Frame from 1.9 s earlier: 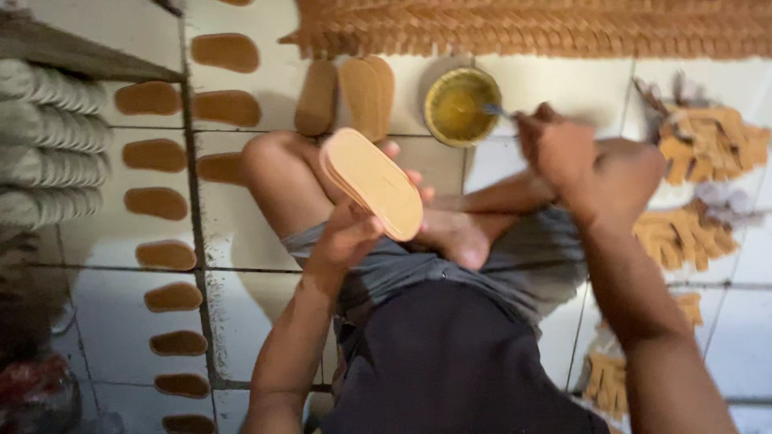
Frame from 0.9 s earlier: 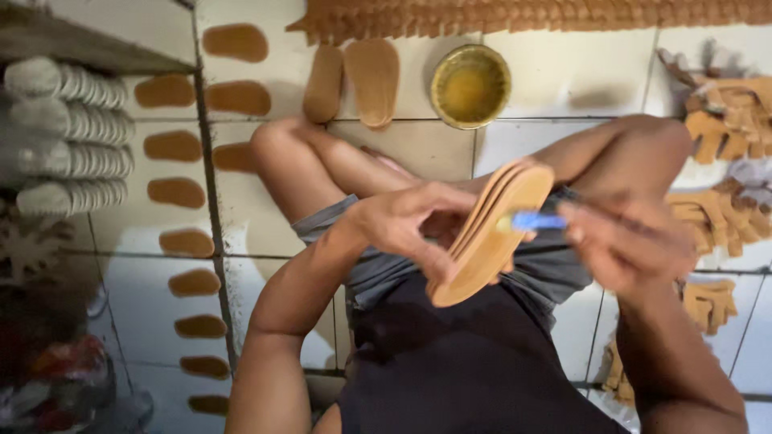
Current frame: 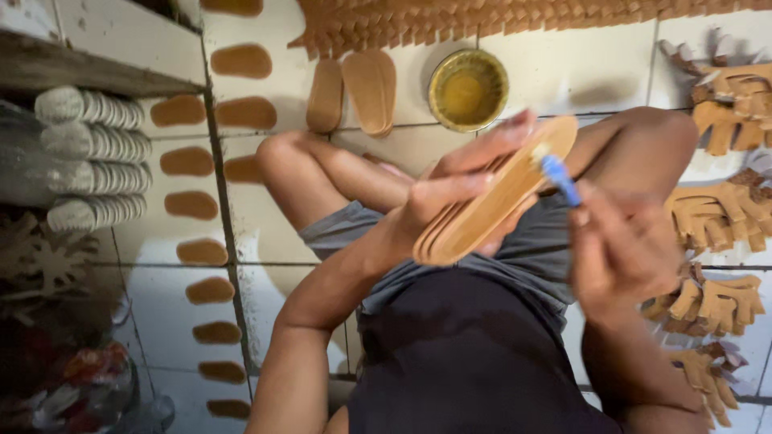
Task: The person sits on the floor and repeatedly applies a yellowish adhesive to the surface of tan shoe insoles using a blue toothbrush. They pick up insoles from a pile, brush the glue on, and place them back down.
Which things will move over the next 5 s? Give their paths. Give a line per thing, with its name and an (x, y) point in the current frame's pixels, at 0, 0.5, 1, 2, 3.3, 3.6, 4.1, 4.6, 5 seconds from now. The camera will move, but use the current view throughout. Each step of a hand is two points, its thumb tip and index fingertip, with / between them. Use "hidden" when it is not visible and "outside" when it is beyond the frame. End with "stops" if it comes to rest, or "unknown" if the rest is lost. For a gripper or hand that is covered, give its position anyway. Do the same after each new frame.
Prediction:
blue toothbrush: (561, 181) (515, 240) (514, 275) (591, 212) (519, 105) (504, 111) (464, 143) (489, 88) (633, 87)
thin stack of tan insoles: (497, 192) (487, 236) (492, 196) (484, 245) (251, 245) (251, 253) (443, 224) (383, 188) (398, 172)
left hand: (492, 201)/(510, 131) (461, 295)/(521, 223) (459, 261)/(523, 198) (539, 246)/(458, 228) (263, 227)/(264, 226) (255, 229)/(255, 226) (410, 209)/(473, 201) (385, 217)/(403, 151) (383, 209)/(430, 156)
right hand: (582, 195)/(588, 186) (547, 226)/(553, 226) (553, 271)/(546, 261) (612, 230)/(620, 220) (536, 130)/(519, 116) (517, 135)/(504, 128) (468, 166)/(462, 143) (503, 103)/(502, 97) (652, 126)/(651, 107)

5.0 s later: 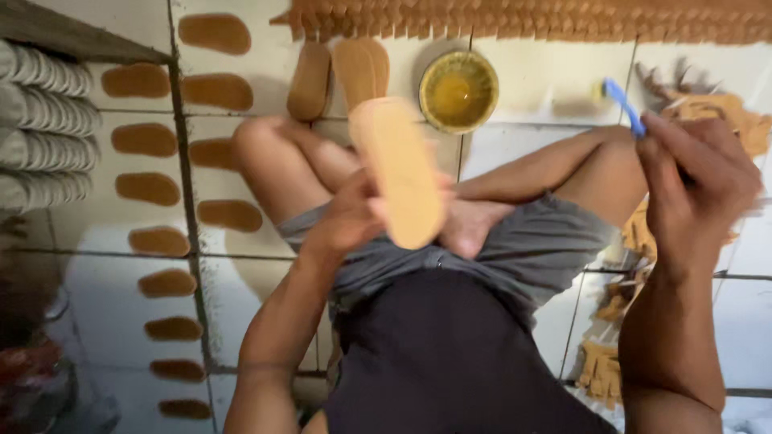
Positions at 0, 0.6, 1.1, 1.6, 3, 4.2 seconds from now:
blue toothbrush: (626, 108) (491, 267) (548, 179) (579, 187) (593, 227) (545, 241)
thin stack of tan insoles: (399, 172) (481, 201) (487, 193) (504, 213) (481, 186) (457, 185)
left hand: (385, 211)/(430, 157) (438, 253)/(503, 194) (517, 232)/(483, 173) (525, 235)/(496, 202) (500, 226)/(525, 150) (464, 209)/(438, 159)
right hand: (639, 147)/(641, 130) (533, 248)/(529, 240) (563, 202)/(570, 192) (586, 218)/(599, 199) (608, 251)/(614, 232) (554, 251)/(559, 234)

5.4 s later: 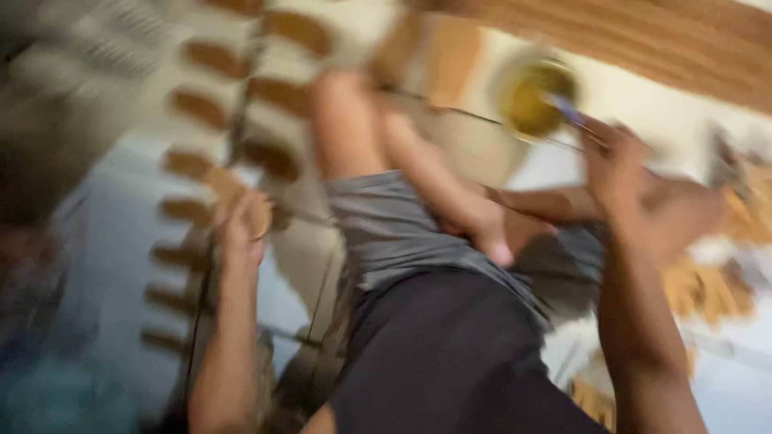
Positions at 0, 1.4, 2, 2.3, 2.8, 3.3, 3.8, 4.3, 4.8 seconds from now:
blue toothbrush: (569, 115) (569, 250) (640, 205) (592, 228) (565, 258) (576, 270) (553, 300) (670, 245) (553, 260)
thin stack of tan insoles: (239, 200) (588, 199) (607, 199) (616, 204) (642, 205) (601, 233) (610, 215) (574, 243) (597, 225)
left hand: (252, 192)/(253, 185) (531, 230)/(585, 150) (600, 236)/(613, 157) (581, 209)/(624, 162) (615, 258)/(669, 195) (539, 291)/(628, 236) (550, 263)/(642, 215) (507, 220)/(591, 199) (555, 232)/(580, 153)
right hand: (585, 133)/(587, 123) (613, 258)/(616, 244) (647, 239)/(668, 224) (623, 246)/(642, 230) (595, 267)/(609, 256) (613, 275)/(624, 266) (602, 307)/(604, 297) (677, 281)/(704, 270) (614, 278)/(632, 269)

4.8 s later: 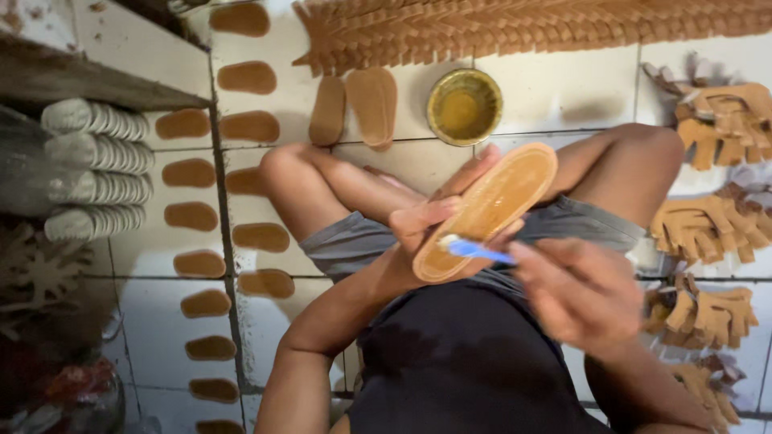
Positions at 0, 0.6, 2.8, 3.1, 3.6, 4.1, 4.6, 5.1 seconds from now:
blue toothbrush: (480, 252) (533, 200) hidden (486, 64) (529, 116) (528, 105) (511, 147) (475, 104)
thin stack of tan insoles: (486, 212) (342, 187) (258, 324) stops
thick stack of tan insoles: (327, 111) (327, 111) (327, 111) (327, 111) (327, 97) (309, 68) (475, 213) (390, 197)
left hand: (466, 228)/(460, 155) (377, 213)/(360, 182) outside (256, 394)/(237, 385) (323, 105)/(308, 86) (328, 91)/(303, 66) (439, 206)/(499, 193) (390, 230)/(405, 158)
right hand: (542, 249)/(544, 238) (550, 219)/(544, 203) unknown

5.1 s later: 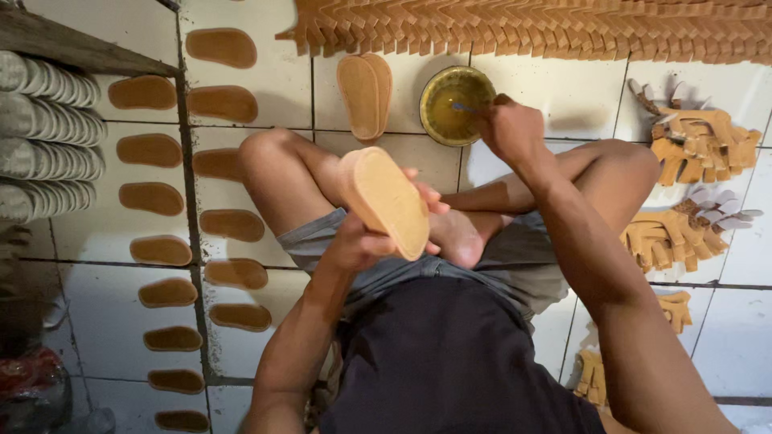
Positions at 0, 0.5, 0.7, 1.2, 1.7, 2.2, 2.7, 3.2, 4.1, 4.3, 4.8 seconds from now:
blue toothbrush: (470, 107) (649, 130) (531, 217) (518, 246) (524, 214) (522, 235) (508, 281) (506, 302) (555, 272) (566, 264) (528, 240)
thick stack of tan insoles: (386, 203) (412, 191) (471, 211) (481, 236) (479, 211) (483, 220) (481, 244) (493, 209) (419, 283) (441, 285) (465, 244)
left hand: (391, 243)/(408, 168) (397, 229)/(451, 175) (445, 258)/(499, 201) (449, 281)/(497, 232) (516, 263)/(478, 199) (516, 269)/(492, 219) (461, 333)/(523, 259) (464, 292)/(528, 233) (436, 330)/(438, 257) (496, 316)/(455, 274) (508, 281)/(457, 245)
right hand: (479, 122)/(478, 112) (653, 168)/(656, 149) (572, 222)/(582, 201) (557, 241)/(555, 230) (549, 237)/(555, 237) (546, 251)/(553, 238) (550, 271)/(544, 264) (538, 292)/(537, 288) (585, 281)/(592, 268) (589, 284)/(593, 281) (551, 267)/(554, 262)

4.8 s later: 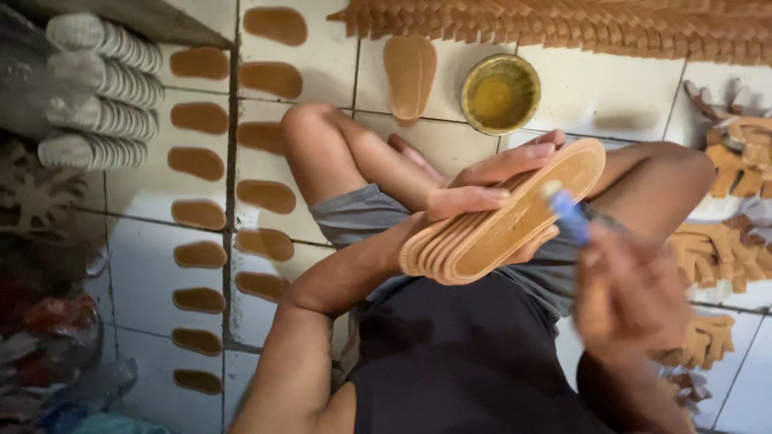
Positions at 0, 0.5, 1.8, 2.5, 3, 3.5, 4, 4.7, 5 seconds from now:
blue toothbrush: (571, 216) hidden (436, 167) (514, 100) (708, 138) (540, 258) (587, 188) (545, 238) (566, 241)
thick stack of tan insoles: (504, 213) (299, 214) (403, 234) (419, 198) (466, 172) (531, 185) (526, 180) (566, 181) (536, 243)
left hand: (548, 249)/(502, 197) (305, 238)/(300, 217) (394, 235)/(424, 238) (425, 237)/(444, 167) (446, 202)/(497, 152) (498, 231)/(557, 189) (563, 226)/(553, 141) (570, 233)/(571, 165) (509, 289)/(586, 228)
right hand: (593, 246)/(598, 237) (577, 178)/(572, 164) (444, 187)/(440, 156) (524, 110)/(528, 107) (719, 171)/(723, 145) (582, 244)/(577, 231) (619, 213)/(630, 191) (576, 247)/(582, 236) (611, 244)/(611, 235)

